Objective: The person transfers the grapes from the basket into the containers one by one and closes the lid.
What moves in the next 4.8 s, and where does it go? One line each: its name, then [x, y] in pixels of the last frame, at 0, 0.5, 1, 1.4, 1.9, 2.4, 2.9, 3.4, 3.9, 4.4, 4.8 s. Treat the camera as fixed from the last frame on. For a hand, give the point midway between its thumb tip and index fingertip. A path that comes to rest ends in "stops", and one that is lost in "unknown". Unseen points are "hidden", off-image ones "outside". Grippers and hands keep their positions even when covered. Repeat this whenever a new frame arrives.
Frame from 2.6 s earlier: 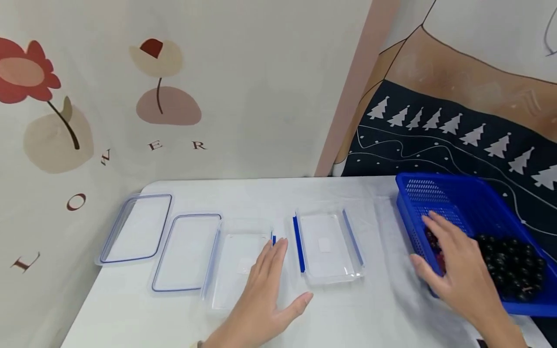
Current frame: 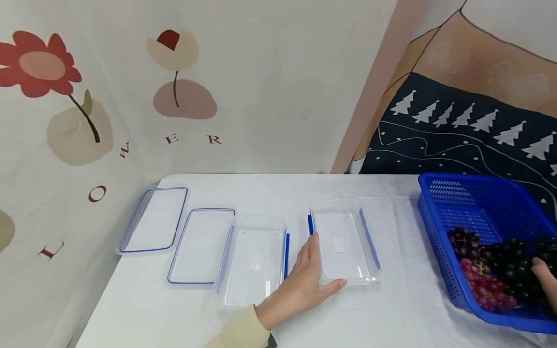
bunch of black grapes: hidden hidden [530, 255] [462, 244] [386, 237] [342, 237] [330, 247] [334, 242] [330, 245] stops

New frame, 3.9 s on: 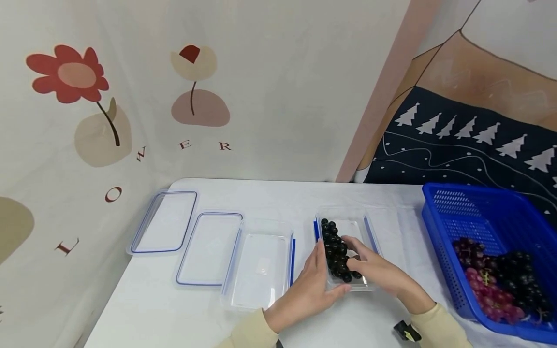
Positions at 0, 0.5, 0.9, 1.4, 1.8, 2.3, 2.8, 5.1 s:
right hand: [334, 251] [333, 254] [331, 253] [336, 243] [357, 232] [406, 227] [468, 230] unknown

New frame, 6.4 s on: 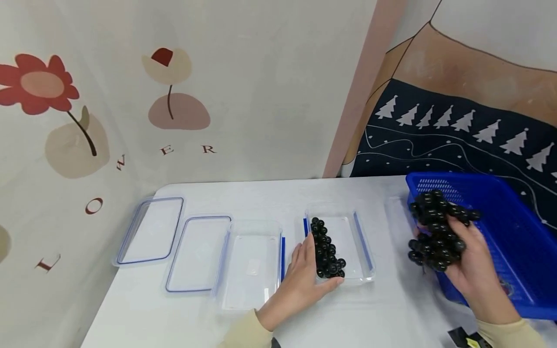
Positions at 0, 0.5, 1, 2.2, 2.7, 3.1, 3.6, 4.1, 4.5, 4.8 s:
bunch of black grapes: [439, 229] [375, 232] [346, 238] [340, 240] [339, 235] [335, 229] [335, 231] [337, 235] [336, 234] [337, 229]
right hand: [441, 209] [375, 214] [343, 217] [354, 228] [338, 230] [328, 230] [331, 235] [324, 225] [321, 226] [318, 239]

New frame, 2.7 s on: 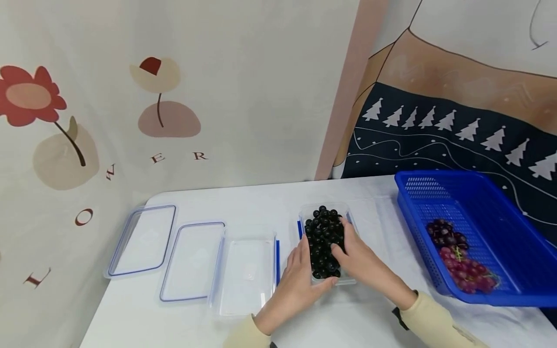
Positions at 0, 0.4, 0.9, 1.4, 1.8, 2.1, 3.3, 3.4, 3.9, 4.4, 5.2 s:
right hand: [331, 231] [321, 231] [324, 236] [317, 226] [314, 228] [311, 241] [319, 251] [320, 252] unknown

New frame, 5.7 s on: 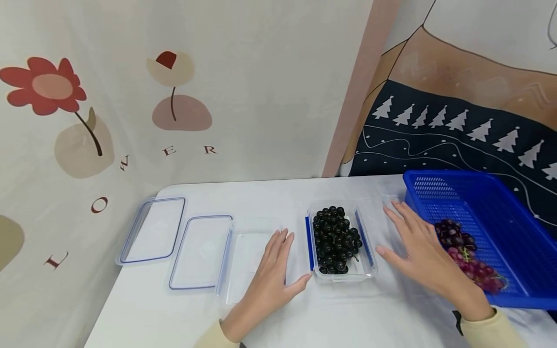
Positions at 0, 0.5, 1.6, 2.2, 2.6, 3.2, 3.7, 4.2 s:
bunch of dark purple grapes: [453, 235] [453, 235] [453, 235] [443, 232] [449, 233] [451, 220] [453, 210] [434, 203]
left hand: [292, 254] [279, 261] [252, 270] [235, 278] [230, 281] [234, 278] stops
right hand: [373, 228] [402, 226] [439, 216] [443, 230] [444, 235] [456, 225] [459, 218] [445, 213]

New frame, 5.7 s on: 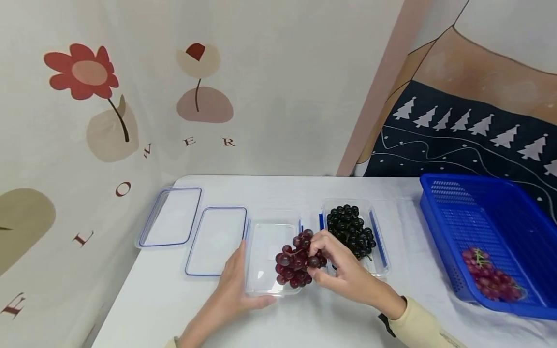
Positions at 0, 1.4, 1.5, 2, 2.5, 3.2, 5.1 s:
bunch of dark purple grapes: [298, 260] [260, 269] [260, 270] [268, 269] stops
right hand: [302, 266] [251, 270] [251, 273] [271, 258] [318, 237] [412, 229] [475, 252]

